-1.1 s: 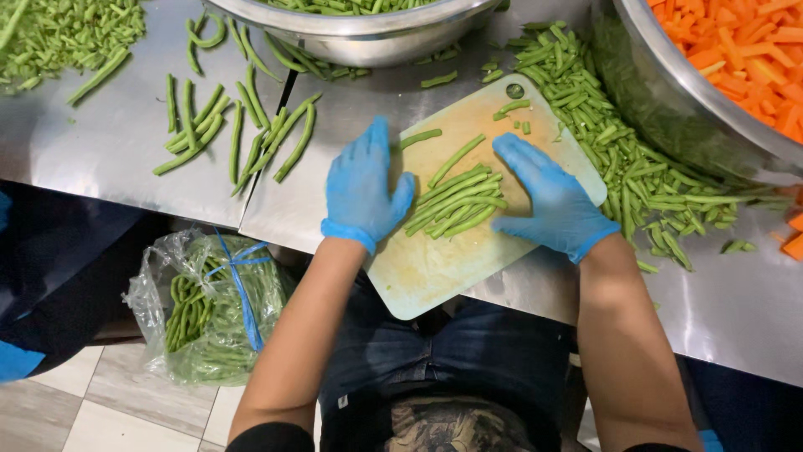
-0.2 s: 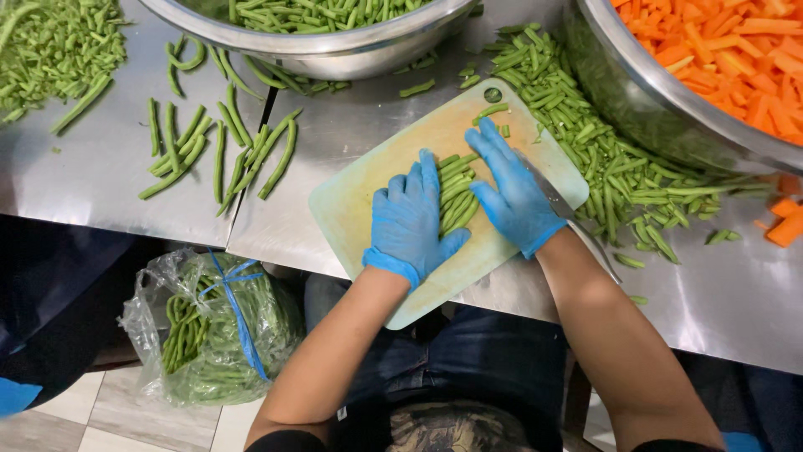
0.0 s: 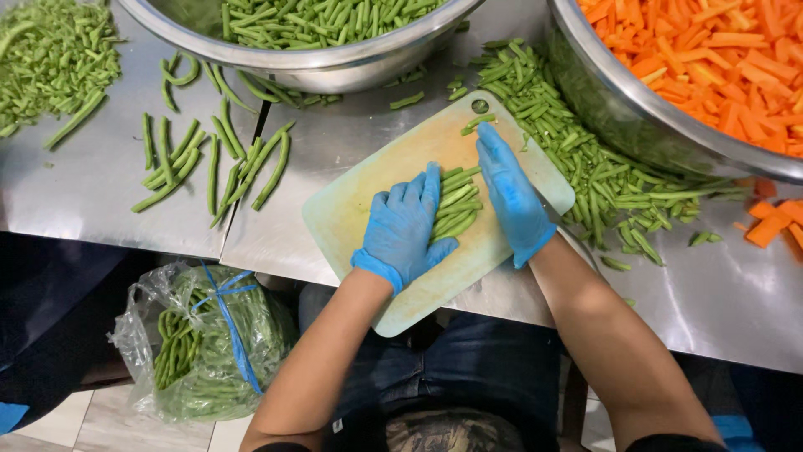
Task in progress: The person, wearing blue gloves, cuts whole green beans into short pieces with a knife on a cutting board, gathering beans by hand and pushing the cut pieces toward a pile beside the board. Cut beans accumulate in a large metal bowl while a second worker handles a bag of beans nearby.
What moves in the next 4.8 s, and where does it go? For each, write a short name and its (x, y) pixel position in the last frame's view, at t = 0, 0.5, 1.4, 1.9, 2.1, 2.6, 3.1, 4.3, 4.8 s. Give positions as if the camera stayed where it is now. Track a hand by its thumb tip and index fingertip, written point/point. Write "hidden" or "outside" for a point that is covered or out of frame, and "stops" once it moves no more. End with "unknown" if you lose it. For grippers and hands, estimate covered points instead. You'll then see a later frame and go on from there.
bunch of green beans: (442, 206) (441, 208) (435, 212) (432, 215) (427, 209) (426, 218) (432, 216) (439, 215) (446, 227)
steel kitchen knife: (560, 226) (560, 226) (560, 226) (560, 226) (560, 226) (557, 215) (517, 219) (449, 219) (480, 256)
left hand: (453, 246)/(430, 163) (455, 218)/(435, 171) (461, 238)/(437, 178) (469, 235)/(436, 165) (459, 226)/(403, 162) (447, 256)/(397, 185) (453, 243)/(409, 188) (459, 249)/(419, 198) (464, 249)/(420, 195)
right hand: (491, 172)/(485, 127) (477, 186)/(457, 146) (443, 226)/(428, 164) (464, 198)/(447, 140) (474, 192)/(485, 139) (575, 265)/(598, 239) (520, 265)/(529, 245) (460, 239)/(477, 238) (496, 282)/(516, 281)

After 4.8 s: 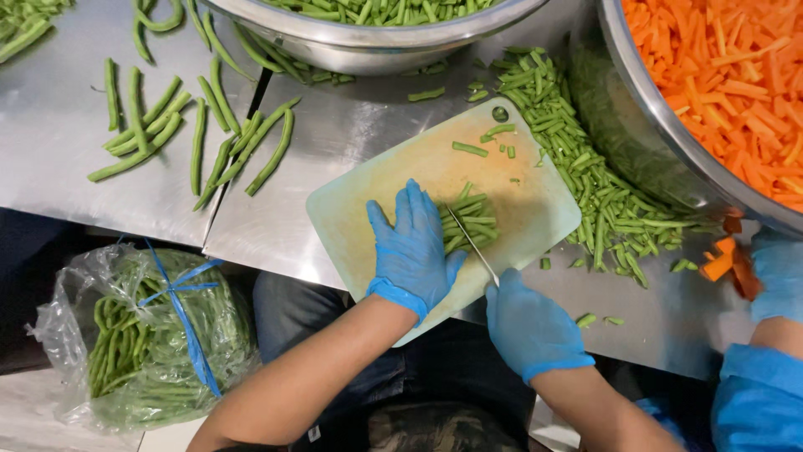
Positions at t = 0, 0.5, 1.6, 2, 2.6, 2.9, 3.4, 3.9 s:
bunch of green beans: (445, 230) (444, 221) (432, 226) (430, 228) (435, 224) (425, 223) (429, 225) (433, 224)
steel kitchen knife: (486, 265) (465, 233) (500, 280) (493, 270) (537, 246) (568, 231) stops
handful of cut green bean pieces: (476, 218) (476, 218) (476, 218) (476, 218) (476, 218) (473, 212) (738, 279) hidden
left hand: (461, 253)/(423, 194) (457, 254)/(423, 194) (441, 270)/(405, 191) (431, 258)/(407, 194) (425, 247)/(404, 196) (424, 243)/(404, 197) (415, 244)/(415, 196) (418, 240)/(418, 201)
right hand: (491, 290)/(508, 289) (464, 256)/(475, 259) (511, 318)/(521, 313) (500, 296)/(509, 288) (505, 254)/(484, 196) (468, 226)/(461, 196) (567, 204)/(585, 171) unknown

